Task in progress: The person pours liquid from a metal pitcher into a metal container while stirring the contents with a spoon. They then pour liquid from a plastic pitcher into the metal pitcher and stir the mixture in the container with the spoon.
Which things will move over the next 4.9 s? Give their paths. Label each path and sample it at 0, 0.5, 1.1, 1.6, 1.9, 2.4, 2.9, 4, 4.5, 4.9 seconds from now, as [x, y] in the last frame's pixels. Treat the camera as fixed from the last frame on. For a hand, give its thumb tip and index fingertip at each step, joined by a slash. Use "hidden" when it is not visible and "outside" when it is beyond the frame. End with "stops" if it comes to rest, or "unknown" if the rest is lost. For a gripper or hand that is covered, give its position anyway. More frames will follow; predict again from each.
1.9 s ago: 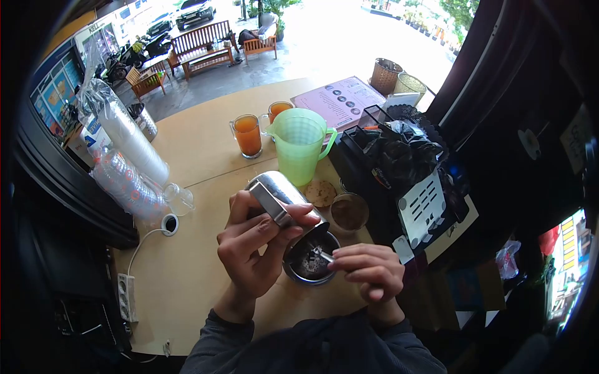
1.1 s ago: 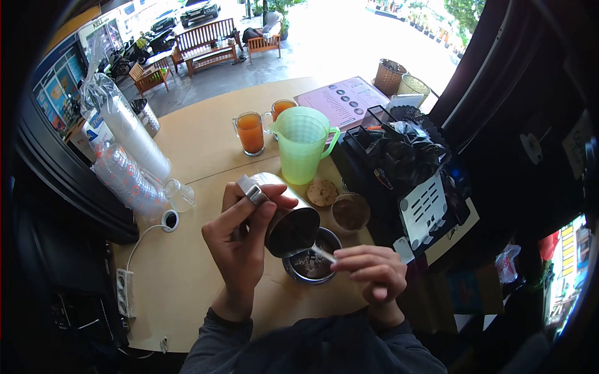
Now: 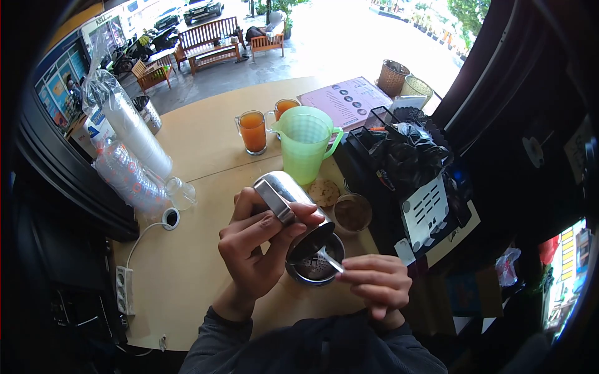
left hand: [302, 222]/[303, 208] [314, 229]/[316, 217] [310, 229]/[310, 219] [310, 235]/[312, 224] [311, 237]/[312, 225] [308, 231]/[310, 218] [310, 234]/[310, 219] [318, 244]/[316, 225] [282, 209]/[288, 195] [287, 211]/[293, 200]
right hand: [373, 321]/[359, 285] [342, 330]/[348, 295] [376, 314]/[352, 281] [415, 269]/[368, 266] [409, 263]/[361, 264] [383, 302]/[355, 275] [370, 325]/[355, 287] [408, 299]/[366, 276] [374, 327]/[352, 292] [395, 290]/[355, 271]

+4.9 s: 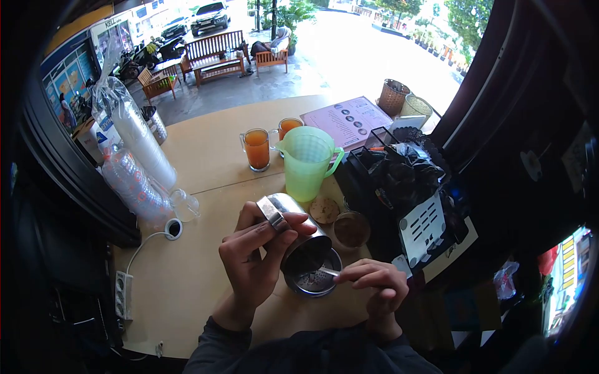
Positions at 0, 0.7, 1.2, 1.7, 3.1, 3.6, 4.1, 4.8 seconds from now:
stainless steel pitcher: [295, 231] [307, 233] [295, 242] [297, 242] [290, 235] [288, 236] [292, 244] [293, 241]
metal spoon: [330, 272] [339, 273] [340, 272] [339, 273] [358, 275] [361, 271] [397, 257] [379, 231]
left hand: [291, 227]/[297, 216] [326, 260]/[331, 245] [285, 226]/[293, 214] [286, 227]/[293, 214] [252, 208]/[266, 194] [250, 208]/[264, 195] [259, 216]/[272, 201] [255, 210]/[271, 199]
right hand: [389, 301]/[352, 284] [399, 299]/[362, 288] [403, 300]/[364, 290] [402, 300]/[362, 289] [429, 312]/[392, 293] [432, 306]/[396, 292] [460, 279]/[434, 269] [402, 222]/[396, 225]

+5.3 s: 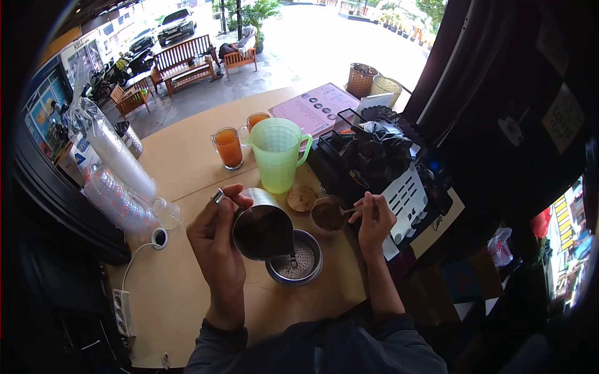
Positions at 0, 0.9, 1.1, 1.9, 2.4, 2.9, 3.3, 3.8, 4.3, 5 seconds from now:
stainless steel pitcher: [262, 224] [260, 225] [260, 224] [264, 225] [268, 227] [272, 217] [269, 212] [269, 210] [263, 216] [252, 211]
metal spoon: [350, 210] [344, 211] [346, 216] [338, 255] [327, 261] [338, 263] [334, 260] [333, 258] [324, 260] [304, 247]
left hand: [222, 198]/[236, 186] [220, 198]/[236, 187] [220, 198]/[236, 186] [233, 202]/[245, 190] [252, 212]/[264, 201] [272, 223]/[275, 208] [285, 229]/[285, 216] [289, 232]/[288, 224] [274, 229]/[275, 216] [257, 217]/[255, 198]
right hand: [366, 195]/[362, 201] [356, 206]/[356, 211] [363, 221]/[362, 222] [405, 288]/[391, 267] [378, 296]/[364, 273] [398, 282]/[380, 268] [396, 272]/[377, 262] [397, 269]/[381, 257] [383, 286]/[366, 265] [338, 263]/[332, 255]

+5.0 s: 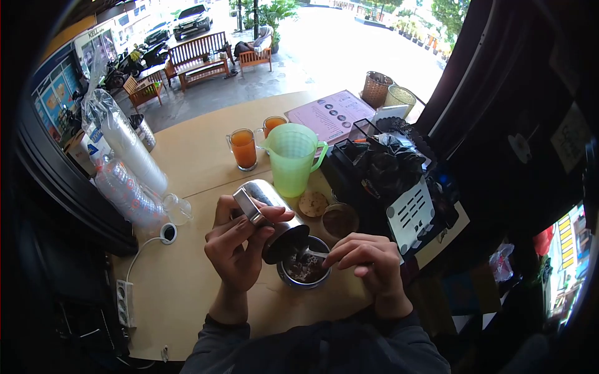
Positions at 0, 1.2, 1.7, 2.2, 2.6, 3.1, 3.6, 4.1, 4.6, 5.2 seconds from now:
stainless steel pitcher: [273, 219] [285, 226] [294, 226] [287, 213] [291, 220] [291, 218] [290, 220] [314, 215] [299, 211] [270, 223]
metal spoon: [319, 254] [321, 260] [331, 256] [330, 261] [328, 255] [333, 254] [330, 269] [340, 268] [345, 258] [349, 250]
left hand: [279, 224]/[277, 206] [307, 237]/[308, 228] [315, 247]/[315, 235] [311, 234]/[307, 226] [314, 250]/[314, 231] [314, 249]/[318, 227] [317, 256]/[318, 230] [343, 253]/[345, 236] [327, 251]/[328, 229] [245, 205]/[252, 192]
right hand: [352, 272]/[345, 263] [377, 264]/[350, 265] [383, 258]/[355, 261] [384, 256]/[351, 259] [388, 249]/[353, 254] [391, 245]/[355, 254] [391, 269]/[357, 271] [405, 275]/[367, 272] [411, 274]/[375, 268] [421, 282]/[389, 263]

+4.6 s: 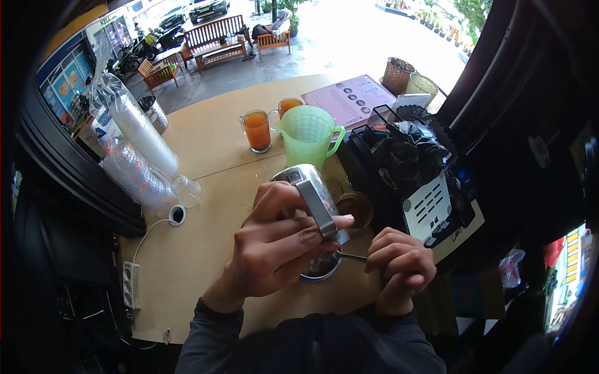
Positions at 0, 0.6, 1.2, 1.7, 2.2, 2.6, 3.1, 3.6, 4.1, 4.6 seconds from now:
stainless steel pitcher: [308, 202] [275, 214] [273, 213] [276, 212] [274, 212] [277, 213] [275, 212] [272, 212] [274, 216] [281, 214]
metal spoon: [355, 257] [360, 246] [386, 214] [357, 200] [351, 193] [361, 203] [359, 202] [353, 201] [378, 210] [361, 253]
left hand: [336, 249]/[339, 224] [249, 192]/[258, 178] [240, 187]/[252, 176] [246, 188]/[257, 178] [244, 189]/[257, 178] [248, 189]/[260, 179] [243, 187]/[256, 178] [241, 188]/[252, 178] [243, 190]/[254, 179] [269, 208]/[277, 195]
right hand: [425, 283]/[387, 269] [434, 290]/[401, 265] [401, 210]/[403, 209] [360, 188]/[368, 191] [352, 184]/[361, 188] [375, 193]/[374, 196] [369, 191]/[371, 195] [361, 191]/[363, 195] [410, 204]/[403, 205] [418, 275]/[406, 258]

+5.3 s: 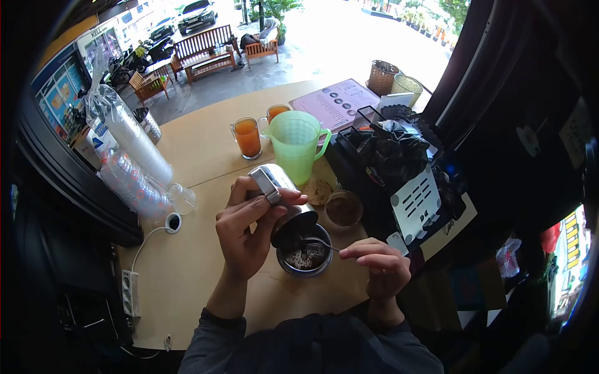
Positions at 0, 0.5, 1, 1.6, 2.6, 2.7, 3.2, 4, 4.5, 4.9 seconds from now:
stainless steel pitcher: [284, 204] [256, 210] [244, 179] [253, 180] [260, 185] stops
metal spoon: [328, 246] [318, 249] [334, 232] stops
green plastic pitcher: [295, 147] [295, 147] [295, 147] [291, 142] [266, 138] [265, 137] [267, 136] [266, 130] [265, 126] [262, 124]
left hand: [283, 203]/[289, 196] [228, 182]/[243, 175] [205, 175]/[217, 159] [223, 173]/[231, 162] [230, 172]/[239, 162] stops
right hand: [373, 264]/[367, 252] [358, 262]/[345, 252] [379, 159]/[351, 161] [305, 116]/[303, 122] [270, 125]/[273, 111] [268, 127]/[273, 111] [264, 135]/[270, 114] [256, 143]/[262, 117] [250, 147]/[255, 119] [245, 155]/[249, 124]

